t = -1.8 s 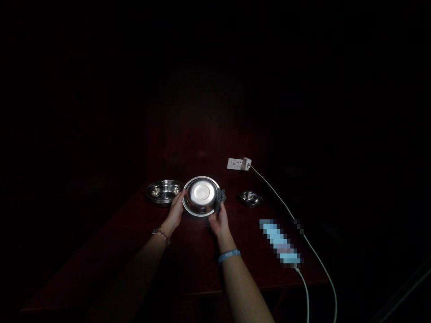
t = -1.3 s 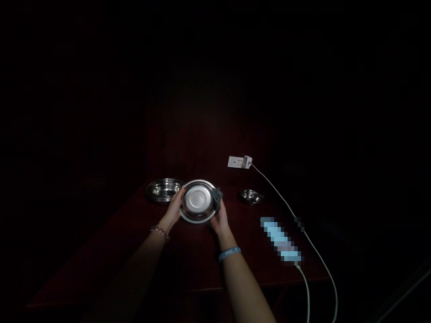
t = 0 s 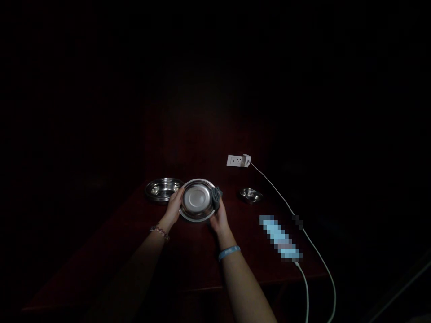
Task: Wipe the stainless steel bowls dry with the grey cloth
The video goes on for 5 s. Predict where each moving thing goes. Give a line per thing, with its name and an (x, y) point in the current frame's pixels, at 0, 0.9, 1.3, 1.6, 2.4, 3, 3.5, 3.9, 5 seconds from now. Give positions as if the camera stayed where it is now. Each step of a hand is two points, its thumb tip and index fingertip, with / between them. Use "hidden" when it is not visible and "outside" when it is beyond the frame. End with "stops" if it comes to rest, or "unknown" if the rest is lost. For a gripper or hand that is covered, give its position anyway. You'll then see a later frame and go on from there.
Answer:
stainless steel bowl: (198, 200) (203, 190) (198, 201) (198, 201) (199, 196) (199, 196) (200, 196) (199, 199) (202, 191)

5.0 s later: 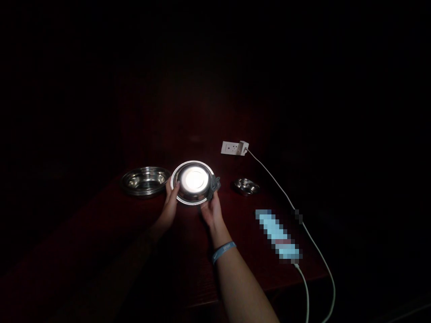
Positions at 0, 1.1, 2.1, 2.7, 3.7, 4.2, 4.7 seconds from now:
stainless steel bowl: (193, 182) (189, 174) (185, 187) (181, 185) (188, 188) (188, 189) (190, 193)
grey cloth: (213, 186) (190, 193) (215, 189) (203, 193) (212, 192) stops
right hand: (213, 183)/(205, 179) (195, 189)/(191, 185) (218, 188)/(213, 188) (208, 185)/(199, 183) (213, 187)/(206, 193) (215, 184)/(206, 195) (214, 183)/(202, 186)

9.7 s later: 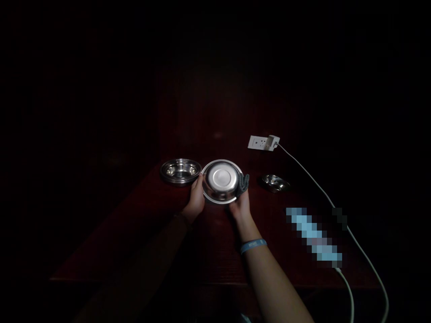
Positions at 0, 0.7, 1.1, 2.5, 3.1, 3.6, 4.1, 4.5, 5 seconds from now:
stainless steel bowl: (222, 181) (232, 179) (232, 179) (230, 180) (231, 181) (232, 179) (235, 179) (233, 180) (230, 181)
grey cloth: (242, 184) (253, 187) (252, 187) (249, 185) (251, 187) (253, 187) (256, 188) (254, 187) (250, 186)
left hand: (202, 171)/(207, 170) (214, 180)/(215, 177) (214, 179)/(214, 179) (210, 180)/(211, 183) (209, 179)/(208, 187) (209, 176)/(208, 186) (205, 175)/(208, 182) (213, 182)/(210, 181) (209, 180)/(208, 186)
right hand: (245, 176)/(233, 172) (257, 179)/(246, 172) (257, 179)/(245, 172) (255, 179)/(241, 172) (256, 180)/(244, 173) (255, 180)/(243, 172) (255, 180)/(246, 173) (258, 179)/(244, 171) (255, 179)/(241, 173)

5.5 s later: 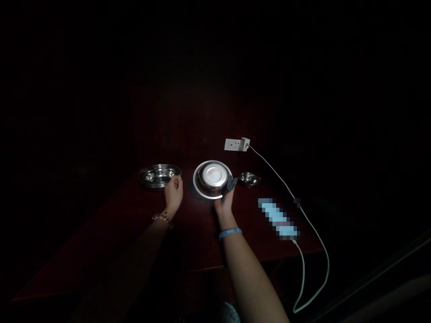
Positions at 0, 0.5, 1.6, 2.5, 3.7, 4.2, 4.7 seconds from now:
left hand: (180, 177)/(182, 184) (191, 179)/(190, 186) (190, 181)/(189, 189) (187, 175)/(189, 183) (190, 178)/(189, 187) stops

